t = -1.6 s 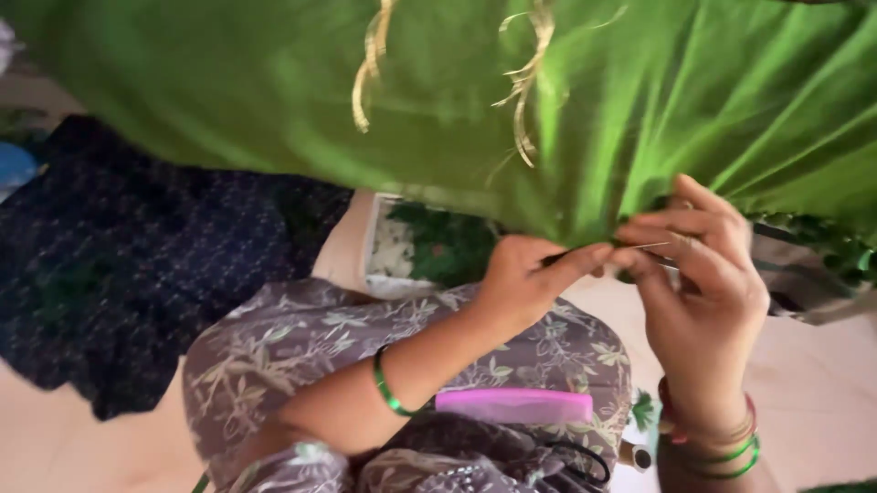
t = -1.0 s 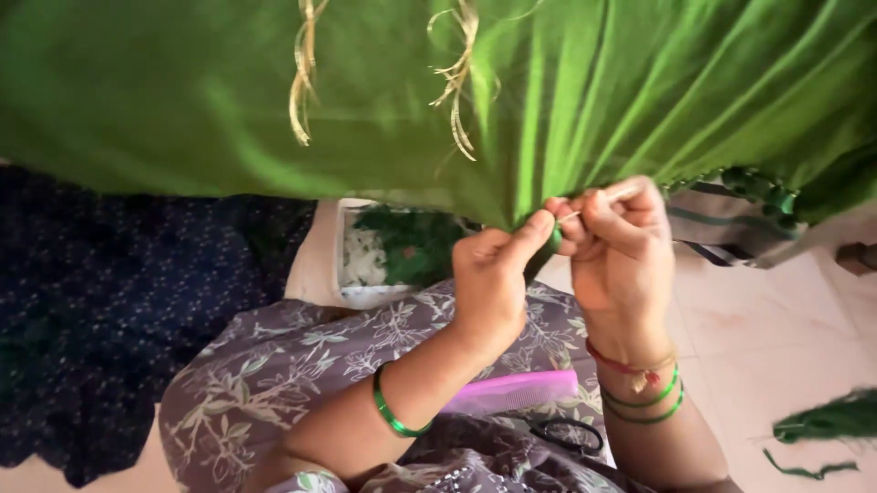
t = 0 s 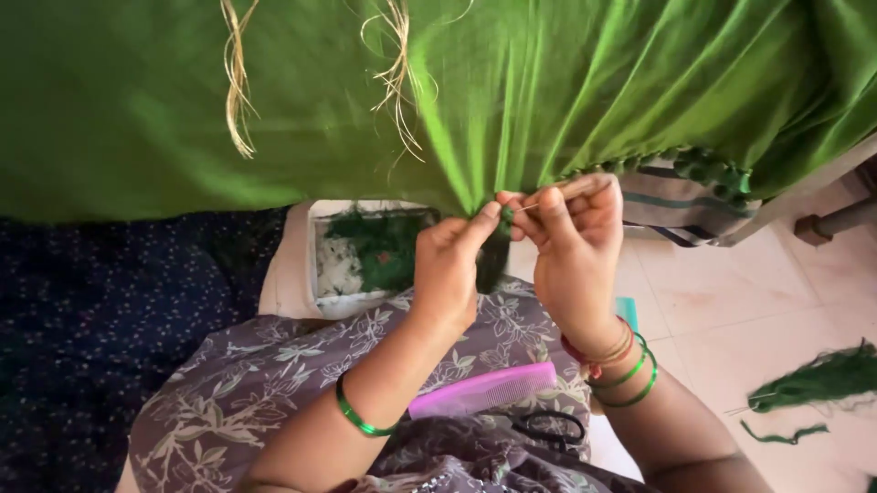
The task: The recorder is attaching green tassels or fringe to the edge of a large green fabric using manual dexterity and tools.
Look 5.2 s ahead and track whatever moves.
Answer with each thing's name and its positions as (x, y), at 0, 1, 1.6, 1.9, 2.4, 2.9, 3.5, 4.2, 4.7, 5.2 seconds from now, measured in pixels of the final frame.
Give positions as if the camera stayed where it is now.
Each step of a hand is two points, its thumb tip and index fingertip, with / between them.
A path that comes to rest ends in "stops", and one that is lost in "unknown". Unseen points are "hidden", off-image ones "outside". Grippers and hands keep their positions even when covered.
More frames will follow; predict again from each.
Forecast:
pink comb: (482, 390) (482, 390) (482, 390) (482, 390) (482, 390) (482, 390) (492, 369) (584, 263) (563, 274) (462, 381)
green thread bundle: (495, 252) (542, 222) (485, 246) (475, 264) (472, 259) (485, 240) (465, 246) (482, 241) stops
left hand: (489, 211)/(500, 230) (487, 236)/(492, 226) (480, 238)/(499, 239) (476, 233)/(494, 231) (473, 227)/(491, 228) (496, 209)/(489, 225) (499, 206)/(508, 219) (491, 204)/(497, 213) (490, 207)/(494, 217) (476, 233)/(488, 238)
right hand: (552, 188)/(563, 192) (785, 185)/(753, 191) (533, 237)/(534, 221) (523, 269)/(520, 266) (532, 241)/(514, 221) (505, 229)/(489, 233) (520, 373)/(497, 360) (576, 244)/(556, 240) (561, 269)/(542, 265) (508, 225)/(484, 218)

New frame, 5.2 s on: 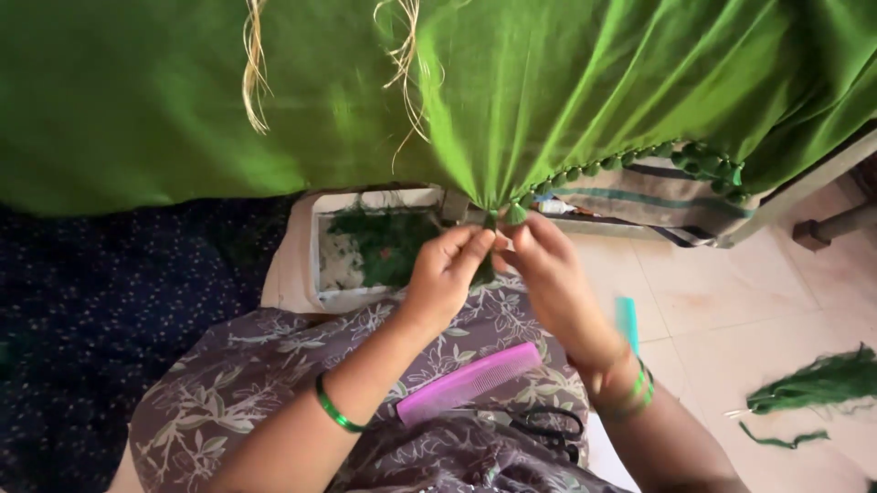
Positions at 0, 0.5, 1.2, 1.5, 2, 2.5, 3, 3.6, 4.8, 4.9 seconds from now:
gold thread strand: hidden hidden hidden (517, 81) (483, 163) (504, 253) (514, 255) (492, 220) hidden hidden
left hand: (487, 238)/(499, 243) (516, 230)/(517, 242) (503, 223)/(506, 228) (512, 225)/(510, 225) (506, 221)/(516, 228) (493, 208)/(503, 210) (471, 193)/(481, 194) (479, 204)/(487, 210) (485, 215)/(496, 219) (483, 214)/(494, 219)
right hand: (520, 232)/(496, 224) (524, 250)/(507, 250) (495, 314)/(487, 308) (544, 85)/(547, 69) (530, 244)/(522, 235) (535, 286)/(533, 284) (568, 300)/(564, 298) (804, 287)/(768, 288) (549, 301)/(546, 251) (574, 304)/(582, 251)

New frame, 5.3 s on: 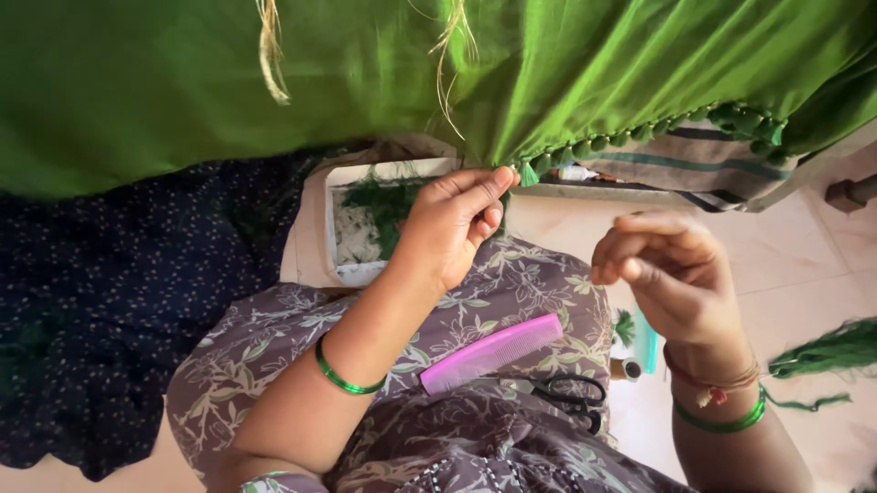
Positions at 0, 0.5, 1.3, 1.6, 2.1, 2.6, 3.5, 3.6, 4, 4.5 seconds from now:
green thread bundle: (502, 214) (509, 230) (494, 234) (480, 223) (508, 222) (488, 220) (484, 223) (481, 227) (478, 204) (485, 218)
gold thread strand: hidden (558, 191) (526, 180) (523, 180) (527, 193) (536, 191) (495, 172) (486, 167) (505, 167) (500, 179)
left hand: (501, 177)/(512, 179) (531, 195)/(530, 205) (516, 188)/(525, 187) (498, 183)/(505, 182) (496, 164)/(509, 159) (493, 165)/(501, 163) (505, 183)/(512, 189) (499, 182)/(508, 182) (496, 185)/(495, 178) (497, 187)/(497, 176)
right hand: (622, 270)/(618, 218) (590, 194)/(599, 181) (535, 159)/(524, 157) (593, 183)/(588, 188) (555, 207)/(555, 210) (581, 208)/(581, 205) (477, 148)/(466, 143) (472, 144)/(460, 138) (479, 141)/(473, 114) (547, 188)/(514, 182)

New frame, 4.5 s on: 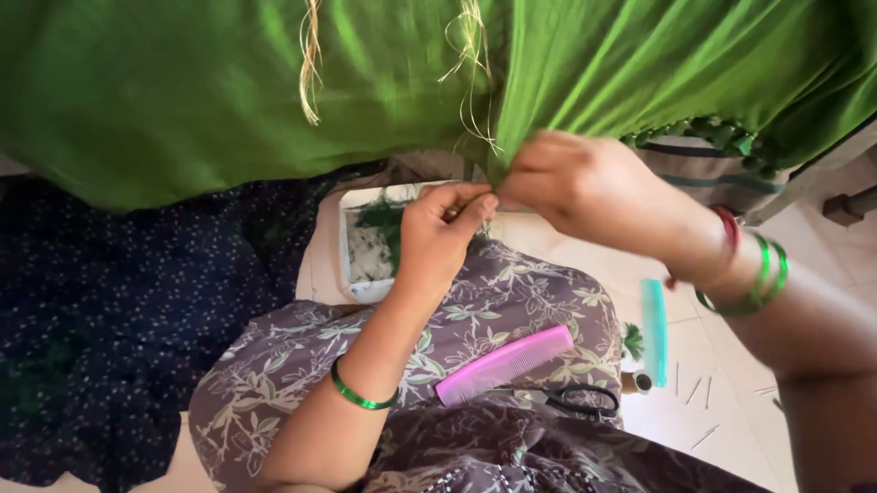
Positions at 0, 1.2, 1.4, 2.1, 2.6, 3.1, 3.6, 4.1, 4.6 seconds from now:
green thread bundle: (481, 233) (491, 243) (482, 230) (481, 231) (490, 228) (502, 229) stops
gold thread strand: (493, 196) (509, 203) (510, 204) (509, 204) (496, 198) (507, 203) (491, 201) (492, 203) (504, 203)
left hand: (491, 203)/(491, 193) (504, 204)/(503, 199) (503, 204)/(501, 198) (493, 210)/(495, 197) (495, 208)/(487, 198) (504, 212)/(502, 198) (465, 188)/(466, 194) (473, 203)/(467, 210) (499, 206)/(493, 221)
right hand: (537, 203)/(505, 198) outside (531, 64)/(542, 44) (536, 217)/(526, 202) (500, 183)/(493, 175) (525, 201)/(525, 196) (515, 197)/(517, 207) (518, 205)/(521, 210) (515, 205)/(516, 208)

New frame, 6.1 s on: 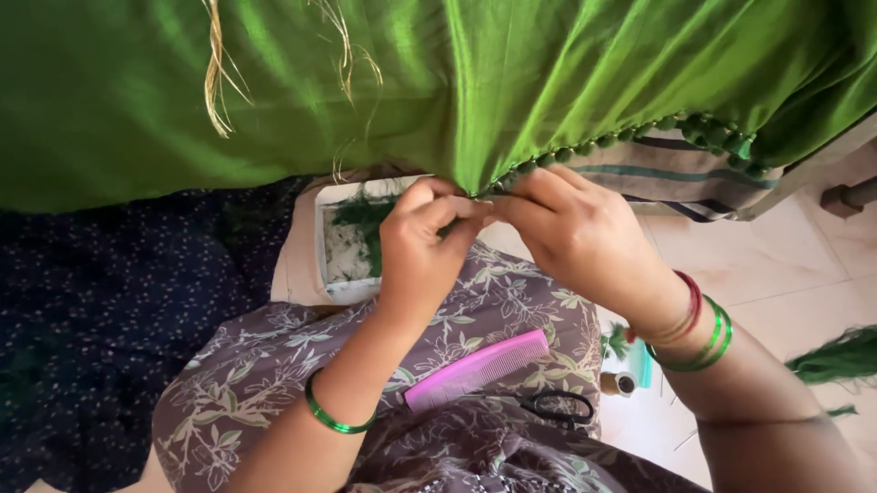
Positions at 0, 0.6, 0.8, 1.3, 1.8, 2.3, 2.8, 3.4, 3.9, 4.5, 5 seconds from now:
green thread bundle: (463, 226) (471, 227) (476, 228) (491, 229) stops
left hand: (488, 215)/(480, 209) (477, 212)/(467, 214) (467, 206)/(459, 203) (476, 236)/(479, 233) (489, 234)/(479, 225) (465, 225)/(466, 214) (461, 203)/(455, 208) (482, 208)/(482, 204) (475, 202)/(469, 201) (480, 217)/(469, 217) (464, 217)/(459, 219)
right hand: (519, 220)/(501, 206) (485, 210)/(468, 194) (486, 202)/(478, 194) (505, 182)/(505, 181) (496, 218)/(498, 214) (503, 216)/(505, 206) (516, 217)/(501, 207) (508, 189)/(497, 179) (493, 204)/(479, 189) (524, 216)/(529, 213) (512, 220)/(515, 220)

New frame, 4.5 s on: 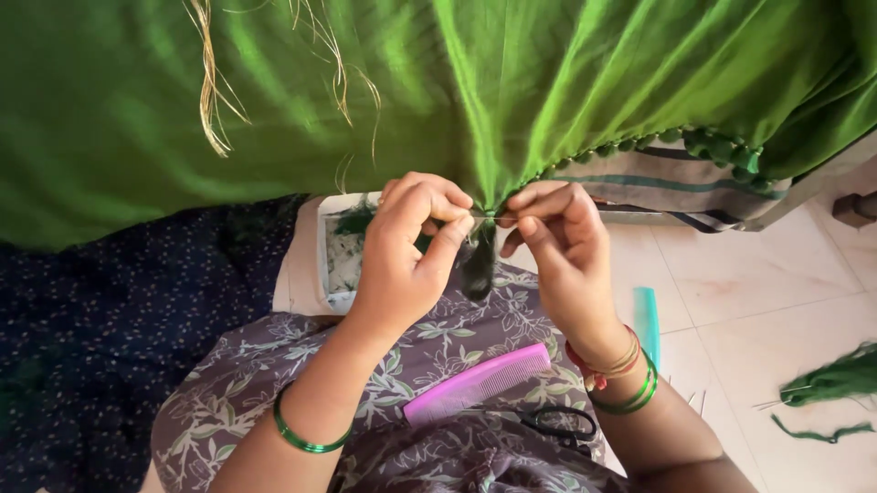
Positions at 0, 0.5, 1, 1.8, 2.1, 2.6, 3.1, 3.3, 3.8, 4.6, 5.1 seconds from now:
black-handled scissors: (539, 420) (539, 420) (539, 420) (579, 446) (570, 312) (578, 285) (621, 233) (599, 216) (580, 195) (535, 411) (535, 411)
green thread bundle: (478, 263) (478, 263) (478, 263) (437, 252) (427, 240) (423, 222) (447, 233) (437, 235) (434, 230) (405, 367) hidden
gold thread strand: (486, 216) (484, 207) (472, 188) (464, 174) (459, 170) (459, 157) (473, 156) (471, 158) (464, 138) hidden hidden
left hand: (473, 222)/(461, 222) (459, 221)/(454, 223) (463, 209)/(460, 210) (462, 181)/(459, 183) (450, 182)/(443, 189) (445, 171)/(446, 168) (472, 165)/(484, 168) (467, 169)/(482, 176) (463, 164)/(475, 165) (390, 353)/(406, 352) (385, 245)/(372, 213)
right hand: (518, 220)/(522, 218) (507, 224)/(510, 224) (534, 371)/(522, 359) (633, 465)/(597, 438) (599, 354)/(612, 346) (598, 324)/(619, 317) (638, 279)/(667, 246) (618, 263)/(652, 224) (605, 242)/(639, 208) (497, 341)/(482, 336) (508, 239)/(502, 225)

